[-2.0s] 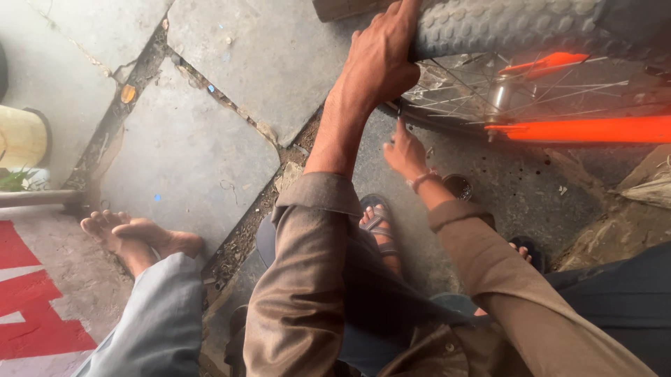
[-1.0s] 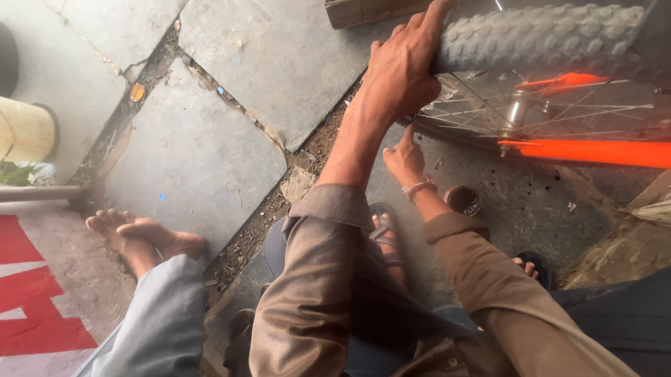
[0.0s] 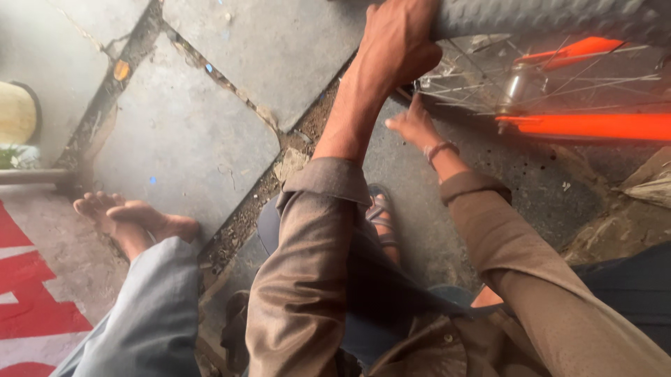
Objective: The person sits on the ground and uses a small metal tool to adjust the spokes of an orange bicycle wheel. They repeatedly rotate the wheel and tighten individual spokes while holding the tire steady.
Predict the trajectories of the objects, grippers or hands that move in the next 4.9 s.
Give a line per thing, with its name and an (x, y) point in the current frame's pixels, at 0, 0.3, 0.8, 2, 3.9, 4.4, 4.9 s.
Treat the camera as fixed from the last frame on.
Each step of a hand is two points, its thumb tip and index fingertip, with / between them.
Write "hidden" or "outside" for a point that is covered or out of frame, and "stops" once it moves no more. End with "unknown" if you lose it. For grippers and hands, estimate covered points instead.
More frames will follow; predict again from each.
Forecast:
small metal spoke tool: (414, 92) (411, 98) (406, 108) hidden hidden hidden hidden
left hand: (416, 43)/(429, 11) (415, 44)/(429, 5) (412, 39)/outside (412, 44)/(426, 7) unknown
right hand: (388, 123)/(420, 86) (406, 150)/(422, 114) (397, 135)/(412, 99) (393, 132)/(423, 100) (459, 194)/(452, 178) (466, 186)/(464, 163) (478, 185)/(479, 168)

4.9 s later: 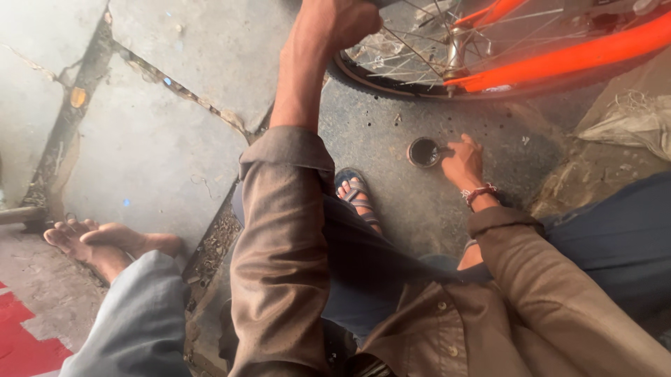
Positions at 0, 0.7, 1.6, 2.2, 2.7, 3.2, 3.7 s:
small metal spoke tool: hidden (338, 89) (347, 90) (365, 78) (360, 84) (356, 90) hidden
left hand: (369, 15)/(366, 7) (360, 26)/outside (359, 25)/outside (362, 21)/outside (362, 19)/outside (365, 25)/outside (364, 21)/outside
right hand: (449, 157)/(448, 141) (331, 111)/(339, 72) (335, 113)/(353, 79) (362, 108)/(367, 73) (360, 126)/(367, 86) (337, 118)/(363, 80) (357, 118)/(368, 80)

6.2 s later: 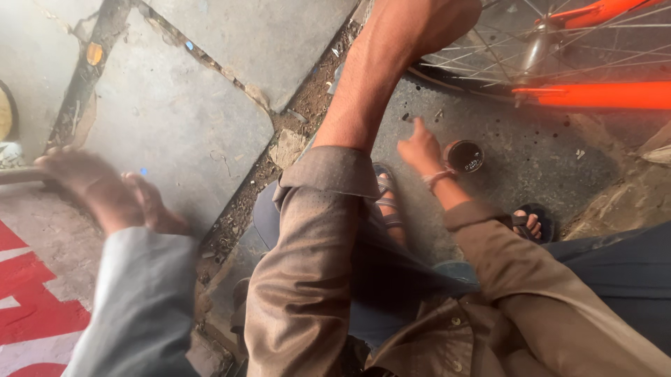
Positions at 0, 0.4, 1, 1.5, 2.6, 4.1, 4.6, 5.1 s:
small metal spoke tool: hidden (409, 84) (393, 83) (383, 83) (406, 69) hidden hidden hidden
right hand: (401, 140)/(415, 112) (389, 104)/(414, 66) (375, 101)/(408, 62) (374, 101)/(394, 61) (389, 78)/(404, 62) (393, 107)/(410, 105) (382, 150)/(406, 114) (392, 120)/(408, 103)

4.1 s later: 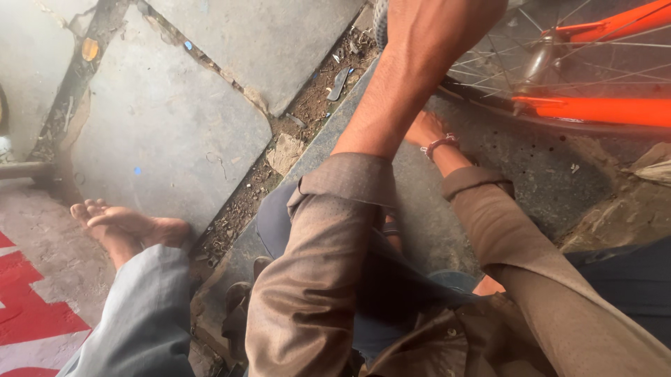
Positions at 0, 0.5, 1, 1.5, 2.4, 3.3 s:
right hand: (392, 115)/(408, 112) (379, 156)/(404, 121) (390, 128)/(406, 111) (387, 99)/(419, 67) (392, 110)/(423, 71) (406, 90)/(416, 71)

